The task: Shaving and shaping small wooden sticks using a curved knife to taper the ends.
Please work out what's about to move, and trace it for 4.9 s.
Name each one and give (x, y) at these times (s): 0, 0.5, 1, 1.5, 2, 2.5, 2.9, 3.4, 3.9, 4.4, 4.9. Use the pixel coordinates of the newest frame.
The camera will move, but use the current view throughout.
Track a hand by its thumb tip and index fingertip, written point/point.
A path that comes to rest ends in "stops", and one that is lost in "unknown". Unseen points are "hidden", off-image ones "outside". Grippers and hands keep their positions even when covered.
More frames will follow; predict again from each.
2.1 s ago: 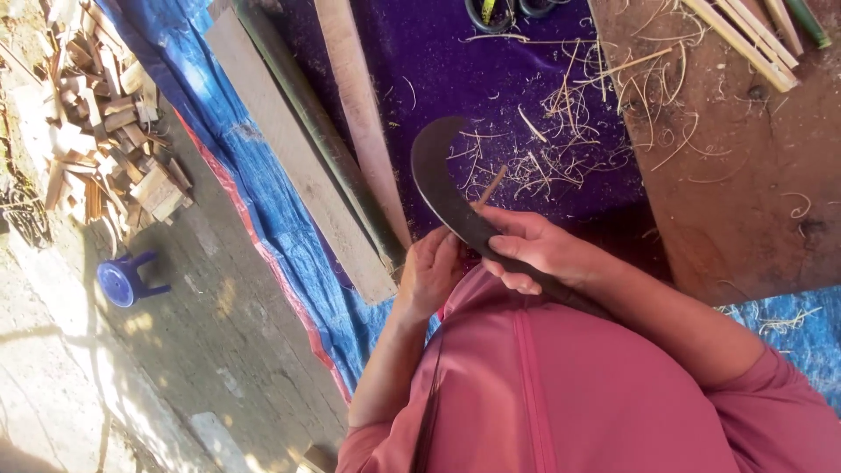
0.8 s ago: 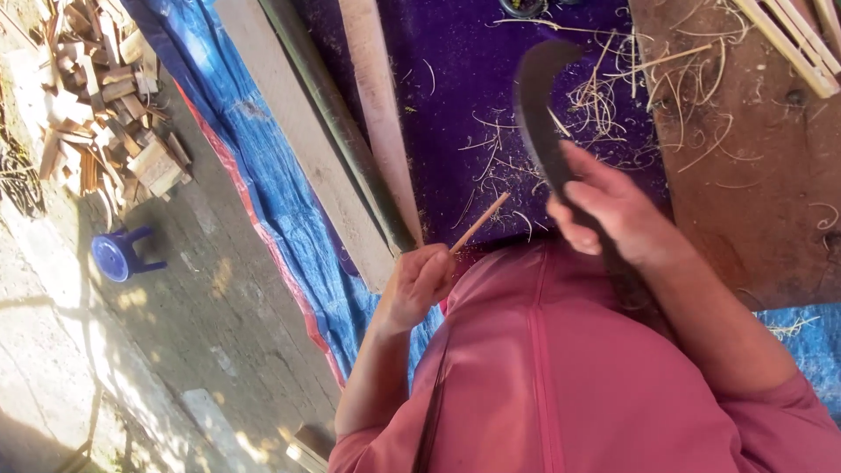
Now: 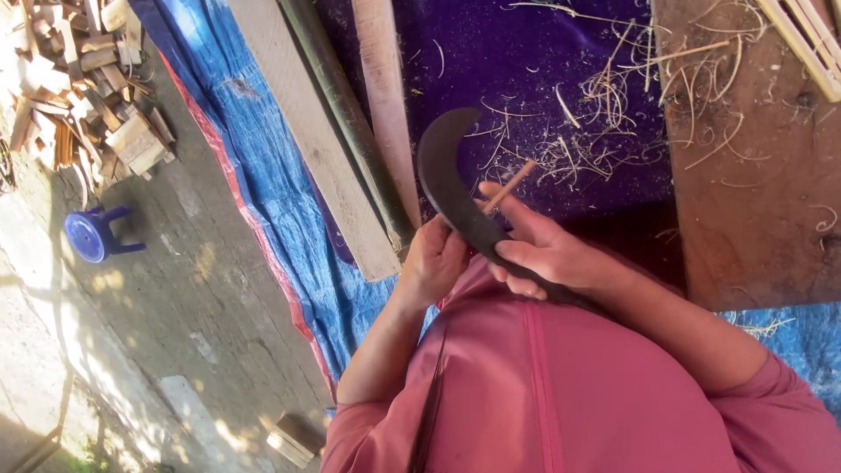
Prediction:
curved dark knife: (484, 235) (494, 229) (498, 225) (500, 224) (531, 206) (535, 204) (577, 181) (513, 217) (483, 236) (559, 180) (493, 232)
small thin wooden stick: (494, 201) (500, 200) (495, 197) (497, 197) (486, 209) (483, 208) (474, 220) (494, 209) (488, 200) (474, 243) (495, 203)
left hand: (462, 223)/(480, 220) (465, 226)/(484, 221) (465, 226)/(482, 224) (463, 237)/(481, 227) (450, 240)/(470, 221) (450, 241)/(474, 232) (442, 246)/(471, 247) (465, 235)/(479, 257) (464, 228)/(474, 247) (437, 260)/(446, 289) (467, 234)/(482, 227)
right hand: (504, 241)/(484, 177) (511, 238)/(493, 174) (518, 234)/(499, 168) (520, 231)/(502, 165) (544, 221)/(524, 154) (547, 222)/(526, 153) (570, 199)/(546, 148) (522, 231)/(492, 179) (503, 248)/(474, 194) (560, 199)/(537, 147) (506, 245)/(475, 205)

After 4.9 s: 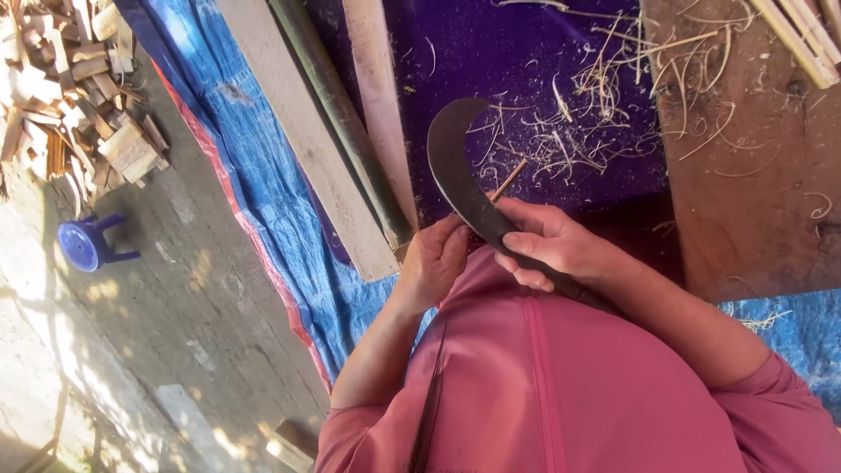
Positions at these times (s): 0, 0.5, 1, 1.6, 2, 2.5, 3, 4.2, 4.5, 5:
curved dark knife: (493, 226) (482, 231) (480, 232) (487, 228) (524, 193) (535, 188) (566, 176) (494, 223) (594, 165) (594, 169)
small thin wooden stick: (494, 197) (486, 190) (487, 196) (491, 193) (470, 189) (479, 201) (460, 201) (501, 182) (471, 197) (491, 206)
left hand: (466, 229)/(481, 222) (461, 225)/(482, 230) (460, 221)/(478, 233) (460, 218)/(476, 241) (449, 221)/(469, 244) (451, 230)/(460, 257) (441, 224)/(450, 256) (476, 206)/(476, 237) (453, 224)/(470, 243) (465, 226)/(488, 208)
right hand: (507, 239)/(474, 198) (503, 245)/(477, 181) (503, 242)/(472, 183) (508, 244)/(483, 176) (535, 217)/(520, 143) (540, 206)/(517, 144) (565, 191)/(548, 124) (513, 236)/(490, 168) (591, 178)/(580, 108) (586, 183)/(570, 118)

